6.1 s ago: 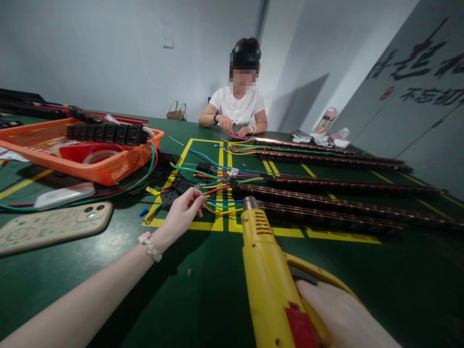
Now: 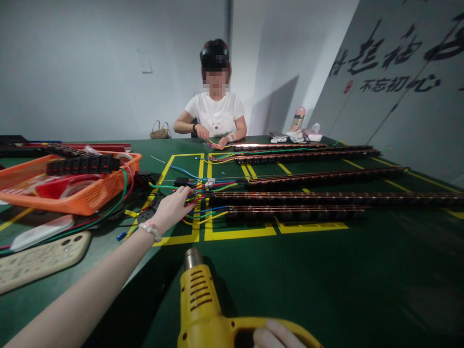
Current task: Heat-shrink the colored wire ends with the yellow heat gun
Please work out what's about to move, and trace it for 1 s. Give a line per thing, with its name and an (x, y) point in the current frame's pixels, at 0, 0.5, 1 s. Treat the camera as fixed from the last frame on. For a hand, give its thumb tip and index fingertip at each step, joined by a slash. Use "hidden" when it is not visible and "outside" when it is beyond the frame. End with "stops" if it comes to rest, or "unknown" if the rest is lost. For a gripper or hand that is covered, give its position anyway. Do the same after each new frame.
long black socket strip with colored wires: (326, 199) (329, 198) (332, 190)
left hand: (195, 202)/(191, 196) (192, 193)/(194, 180) (184, 164)/(191, 150)

